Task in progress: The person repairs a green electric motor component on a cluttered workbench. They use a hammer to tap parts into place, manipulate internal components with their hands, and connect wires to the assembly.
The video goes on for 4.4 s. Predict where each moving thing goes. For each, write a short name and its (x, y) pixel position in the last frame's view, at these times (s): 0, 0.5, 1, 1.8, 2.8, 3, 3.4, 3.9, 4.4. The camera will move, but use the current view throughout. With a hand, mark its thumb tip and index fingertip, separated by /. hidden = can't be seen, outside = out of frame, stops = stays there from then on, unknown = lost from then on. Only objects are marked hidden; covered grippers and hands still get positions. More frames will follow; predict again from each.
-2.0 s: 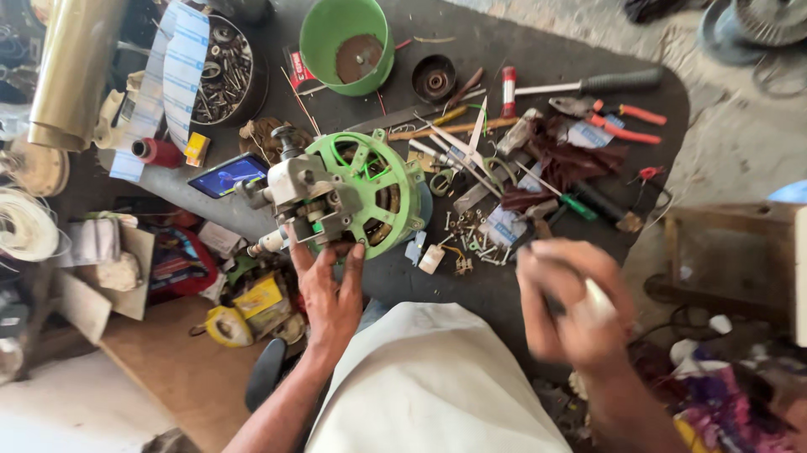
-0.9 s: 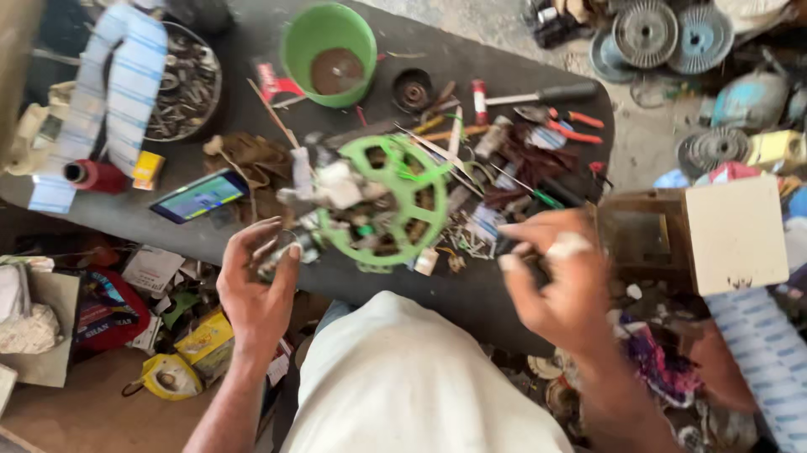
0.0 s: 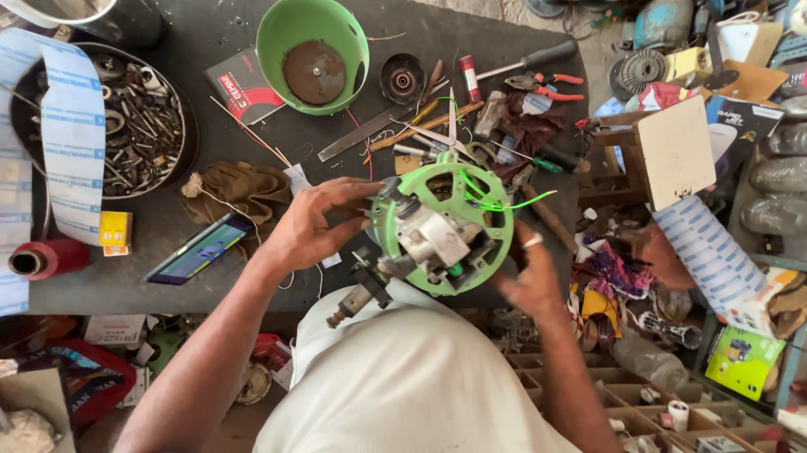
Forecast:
green motor end cover with gearbox: (441, 230) (435, 232) (447, 230) (469, 207) (475, 205) (476, 204) (452, 191) (429, 204) (411, 208)
green fan motor body on blue stand: (410, 233) (404, 232) (413, 231) (420, 220) (418, 223) (417, 221) (403, 211) (415, 234) (424, 227)
left hand: (364, 225)/(384, 181) (371, 242)/(377, 185) (375, 238)/(381, 185) (380, 227)/(375, 205) (390, 198)/(403, 175) (393, 194)/(399, 181) (372, 196)/(375, 183) (364, 226)/(346, 205) (403, 342)/(395, 334)
right hand: (483, 267)/(499, 216) (504, 242)/(501, 229) (510, 233)/(506, 222) (520, 215)/(519, 202) (520, 216)/(514, 205) (517, 215)/(513, 203) (510, 204)/(507, 196) (489, 282)/(484, 261) (541, 356)/(519, 329)

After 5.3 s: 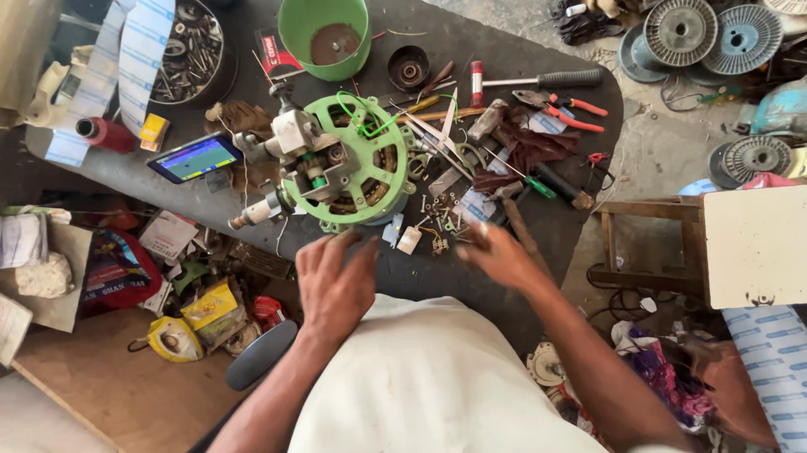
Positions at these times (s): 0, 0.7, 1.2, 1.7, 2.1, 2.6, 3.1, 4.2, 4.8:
green motor end cover with gearbox: (344, 157) (344, 157) (344, 157) (348, 154) (351, 147) (356, 142) (360, 145) (348, 143) (352, 142)
left hand: (370, 257)/(374, 239) (376, 238)/(374, 223) (347, 233)/(333, 203) (353, 226)/(345, 197) (354, 219)/(348, 198) (364, 217)/(348, 197) (366, 221)/(351, 197) (392, 194)/(410, 174) (394, 187)/(398, 172)
right hand: (462, 254)/(461, 236) (428, 186)/(419, 194) (401, 200)/(408, 176) (338, 221)/(376, 194) (360, 215)/(364, 180) (420, 188)/(420, 174) (418, 185)/(426, 177) (419, 186)/(424, 176) (415, 187)/(421, 183)

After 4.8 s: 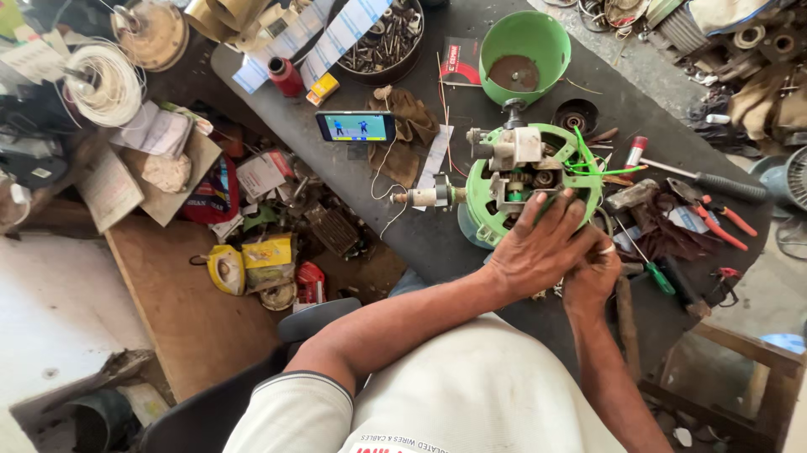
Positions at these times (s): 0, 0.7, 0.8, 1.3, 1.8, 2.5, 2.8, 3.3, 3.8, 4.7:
small metal bolt: hidden hidden hidden hidden hidden (579, 293) (579, 292) (553, 305) (543, 319) hidden
left hand: (577, 239)/(587, 226) (581, 239)/(584, 228) (580, 241)/(586, 225) (579, 244)/(582, 230) (574, 249)/(581, 231) (567, 293)/(570, 284) (566, 291)/(572, 287) (548, 302)/(549, 297) (533, 318)/(533, 311) (476, 301)/(472, 290)
right hand: (568, 240)/(573, 237) (570, 243)/(575, 233) (571, 240)/(580, 236) (562, 242)/(563, 243) (587, 244)/(599, 239) (584, 304)/(585, 295) (588, 305)/(593, 299) (562, 312)/(564, 316) (553, 318)/(558, 336) (557, 303)/(567, 300)

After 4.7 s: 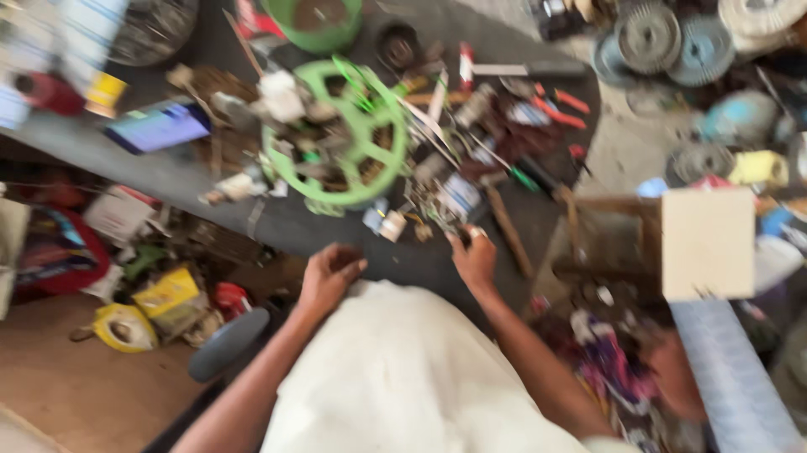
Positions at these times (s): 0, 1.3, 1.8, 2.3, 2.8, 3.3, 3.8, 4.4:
green motor end cover with gearbox: (334, 130) (319, 88) (310, 77) (316, 70) (338, 85) (365, 109) (376, 116) (371, 117)
green fan motor body on blue stand: (345, 164) (326, 119) (316, 97) (322, 87) (350, 102) (387, 135) (409, 143) (403, 136)
wooden-handled hammer: (507, 226) (507, 226) (507, 226) (507, 226) (477, 207) (433, 241) (437, 214) (446, 208)
left hand: (364, 262)/(359, 252) (291, 142)/(276, 23) (280, 127)/(268, 13) (275, 121)/outside (314, 144)/(312, 8) (326, 141)/(346, 58) (335, 146)/(354, 62) (333, 150)/(347, 65)
right hand: (449, 233)/(459, 226) (295, 178)/(389, 96) (289, 165)/(395, 96) (433, 197)/(458, 191) (475, 210)/(476, 212) (452, 221)/(422, 224) (439, 185)/(433, 161) (443, 186)/(434, 159)

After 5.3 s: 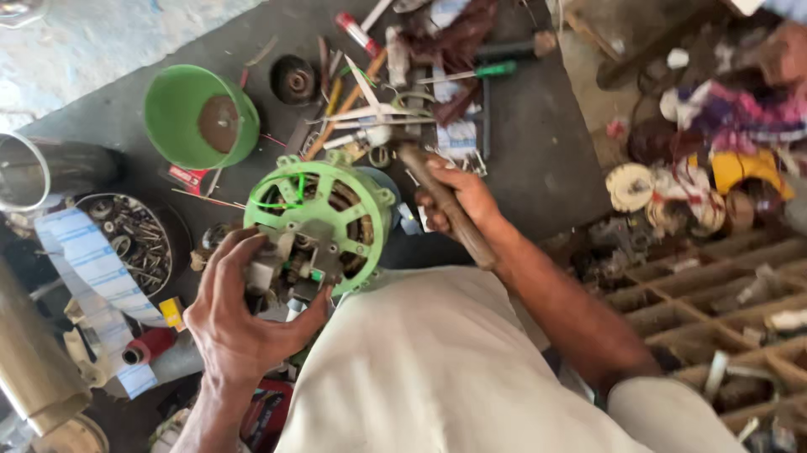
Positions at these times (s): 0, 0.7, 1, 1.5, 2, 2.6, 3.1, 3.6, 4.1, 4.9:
green motor end cover with gearbox: (315, 233) (313, 227) (305, 225) (325, 207) (335, 195) (333, 195) (330, 202) (174, 162) (214, 187) (440, 8)
green fan motor body on blue stand: (356, 216) (343, 222) (328, 230) (347, 233) (362, 229) (356, 229) (350, 218) stops
wooden-handled hammer: (439, 199) (442, 218) (462, 239) (460, 327) (456, 329) (456, 326) (458, 353) (509, 227) (505, 167) (521, 173)
left hand: (324, 279)/(261, 230) (322, 282)/(258, 230) (309, 299)/(243, 210) (307, 271)/(309, 196) (322, 257)/(323, 188) (315, 256)/(315, 191) (331, 261)/(319, 182) (132, 291)/outside (186, 296)/(119, 224) (460, 20)/outside
right hand: (438, 165)/(422, 166) (435, 173)/(418, 175) (469, 192)/(447, 193) (464, 272)/(445, 270) (457, 271)/(438, 266) (459, 275)/(448, 278) (453, 290)/(440, 282) (498, 216)/(526, 189) (497, 169)/(514, 148) (730, 226)/(737, 210)

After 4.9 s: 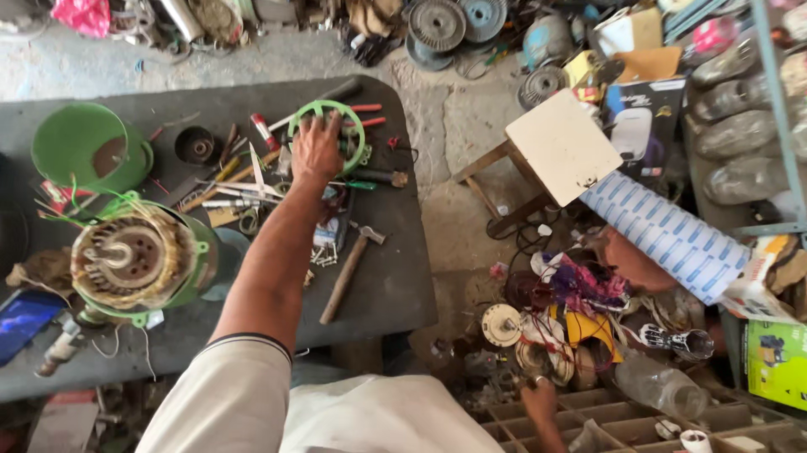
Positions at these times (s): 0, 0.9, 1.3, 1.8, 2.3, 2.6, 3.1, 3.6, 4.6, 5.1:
green motor end cover with gearbox: (328, 138) (334, 154) (334, 154) (334, 154) (334, 154) (334, 154) (334, 154) (334, 154) (334, 154) hidden
dusty pale green motor end cover: hidden hidden hidden hidden hidden outside outside outside (368, 35) (475, 129)
left hand: (334, 150)/(337, 108) (421, 256)/(381, 252) (435, 263)/(391, 257) (442, 132)/(425, 138) (362, 30)/(342, 31) (407, 108)/(392, 122) unknown
right hand: (516, 368)/(525, 355) (592, 195)/(589, 194) (599, 135)/(591, 127) (577, 95)/(572, 85) (505, 23)/(503, 29) outside outside outside (392, 31)/(373, 47) (479, 107)/(467, 135)

